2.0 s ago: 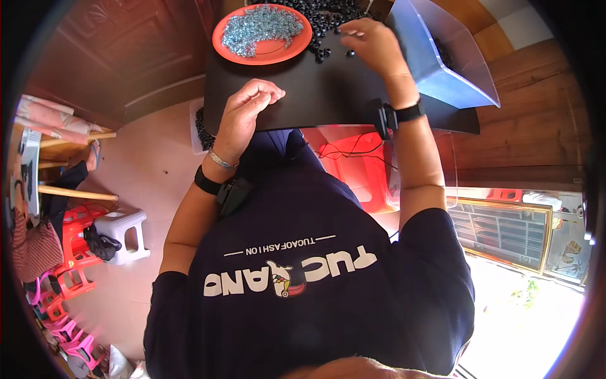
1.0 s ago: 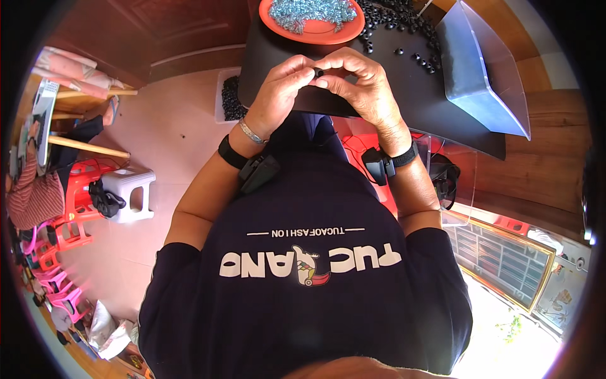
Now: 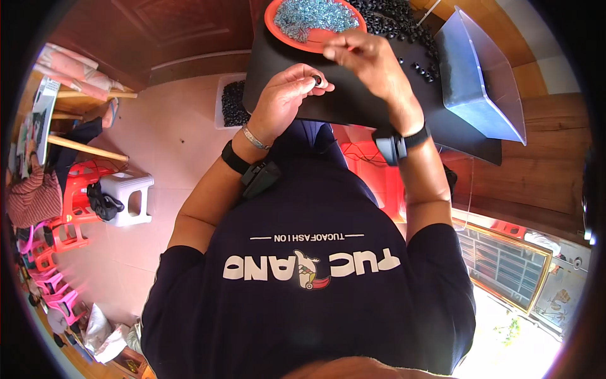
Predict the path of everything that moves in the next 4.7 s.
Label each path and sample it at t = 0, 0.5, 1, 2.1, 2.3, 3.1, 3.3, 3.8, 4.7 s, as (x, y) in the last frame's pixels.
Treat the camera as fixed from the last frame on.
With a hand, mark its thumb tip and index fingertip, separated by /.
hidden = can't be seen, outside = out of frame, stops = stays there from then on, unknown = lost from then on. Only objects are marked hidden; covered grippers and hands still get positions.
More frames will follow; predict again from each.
small silver-blue metal spring: hidden hidden (334, 30) (320, 68) (317, 76) stops
small black plastic plunger: hidden hidden hidden hidden hidden hidden (374, 37) (358, 77) (343, 87)
right hand: (327, 58)/(325, 50) (315, 32)/(316, 29) (342, 28)/(334, 26) (316, 77)/(320, 76) (323, 67)/(325, 71) (373, 38)/(375, 33) (380, 41)/(376, 37) (365, 81)/(354, 66) (355, 85)/(343, 82)

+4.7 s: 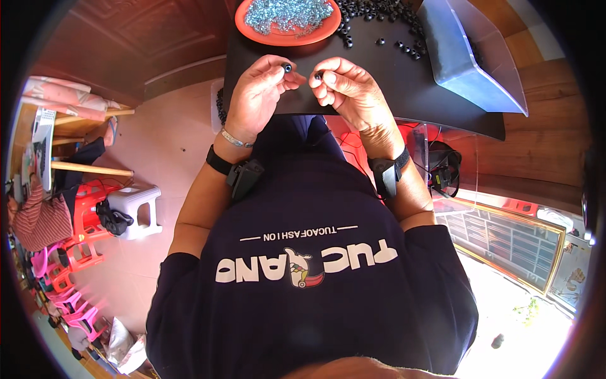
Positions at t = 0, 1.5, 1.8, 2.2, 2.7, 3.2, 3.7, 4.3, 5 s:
small black plastic shell: (287, 67) (283, 67) (288, 71) (289, 72) (295, 78) (298, 85) (299, 99) (297, 98) (292, 94)
small black plastic plunger: (318, 76) (289, 67) (294, 71) (294, 73) (303, 78) (304, 87) hidden hidden hidden
left hand: (276, 68)/(291, 64) (282, 71)/(287, 63) (288, 75)/(292, 69) (286, 73)/(293, 70) (284, 74)/(297, 77) (292, 81)/(300, 90) (296, 97)/(304, 102) (293, 92)/(304, 97) (284, 87)/(300, 91)
right hand: (330, 72)/(318, 71) (304, 63)/(291, 72) (308, 64)/(295, 73) (305, 69)/(300, 70) (310, 79)/(306, 73) (309, 88)/(307, 81) (306, 107)/(296, 91) (300, 104)/(294, 94) (296, 102)/(287, 88)

